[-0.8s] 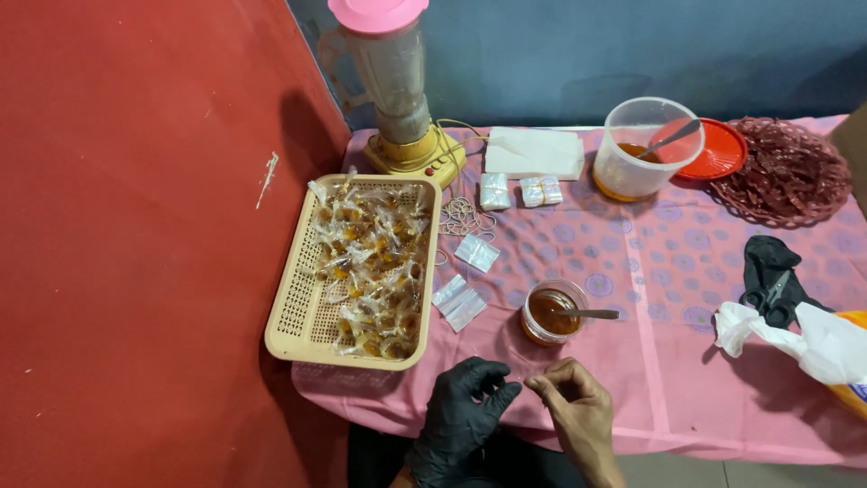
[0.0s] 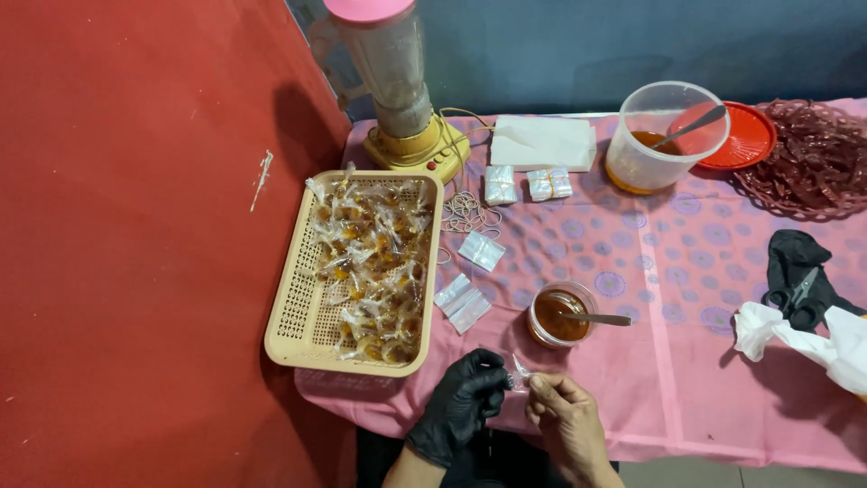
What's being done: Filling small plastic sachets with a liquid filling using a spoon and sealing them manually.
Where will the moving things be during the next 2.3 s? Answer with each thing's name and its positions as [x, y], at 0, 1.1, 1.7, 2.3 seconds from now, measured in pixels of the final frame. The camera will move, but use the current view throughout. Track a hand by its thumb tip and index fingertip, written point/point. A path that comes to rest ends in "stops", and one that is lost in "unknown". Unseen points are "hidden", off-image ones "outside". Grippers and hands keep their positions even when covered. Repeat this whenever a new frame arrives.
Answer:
small clear plastic sachet: [518, 375] [496, 396] [496, 380] [502, 372]
left hand: [503, 372]/[496, 364] [485, 390]/[477, 382] [488, 378]/[476, 376] [488, 359]/[490, 356]
right hand: [532, 379]/[529, 387] [505, 391]/[514, 360] [505, 379]/[526, 354] [499, 379]/[515, 373]

